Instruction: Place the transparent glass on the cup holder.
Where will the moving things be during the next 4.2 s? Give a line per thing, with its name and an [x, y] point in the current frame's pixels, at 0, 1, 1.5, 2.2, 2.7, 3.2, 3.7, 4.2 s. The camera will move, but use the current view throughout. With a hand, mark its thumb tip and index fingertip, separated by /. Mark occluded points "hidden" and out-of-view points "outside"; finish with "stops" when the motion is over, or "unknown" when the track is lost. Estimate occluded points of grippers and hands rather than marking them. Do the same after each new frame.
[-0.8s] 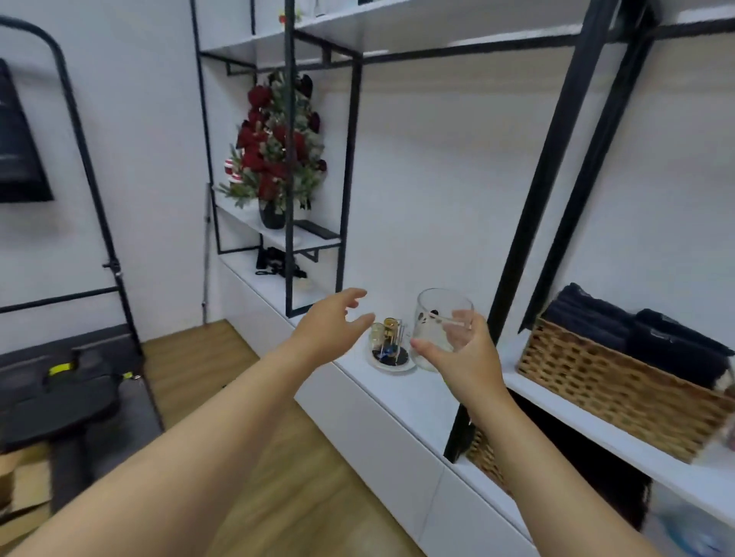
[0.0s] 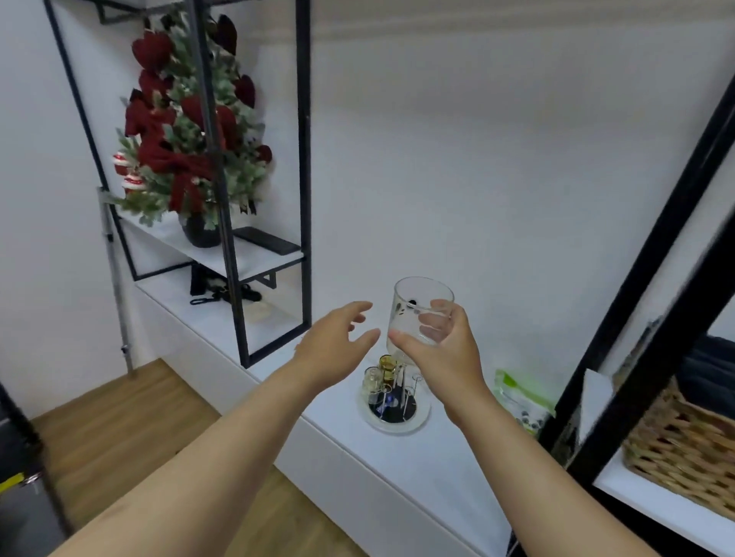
transparent panda glass: [420, 319] [403, 313] [401, 369] [394, 386] [383, 383] [384, 389] stops
left hand: [378, 328]/[370, 302] [376, 316]/[381, 302] [363, 371]/[369, 347] [375, 376]/[380, 364] stops
right hand: [391, 332]/[428, 304] [387, 316]/[419, 305] [401, 360]/[408, 370] [384, 385]/[407, 378] [378, 385]/[400, 358] [375, 393]/[401, 359] stops

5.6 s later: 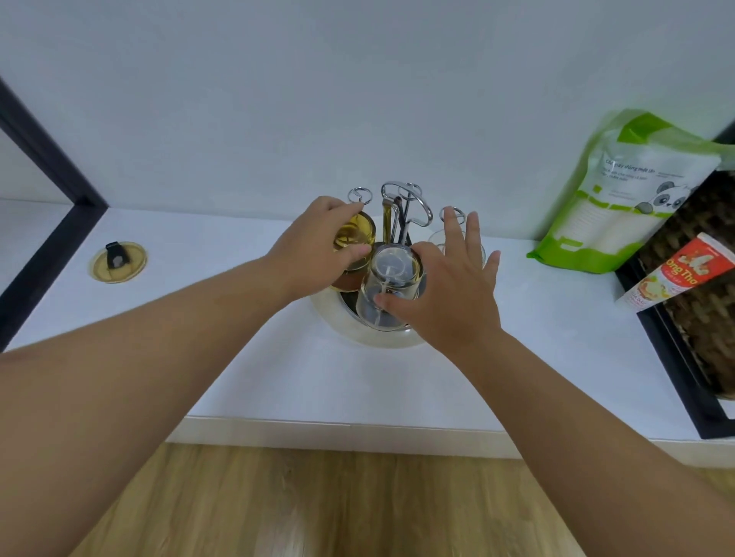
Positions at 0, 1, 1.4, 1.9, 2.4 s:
left hand: [366, 245]/[359, 202] [368, 255]/[351, 213] [369, 258]/[350, 214] [372, 254]/[362, 215] [349, 250]/[358, 218]
right hand: [375, 292]/[410, 259] [393, 305]/[413, 251] [394, 305]/[416, 245] [425, 310]/[443, 229] [418, 312]/[439, 238]

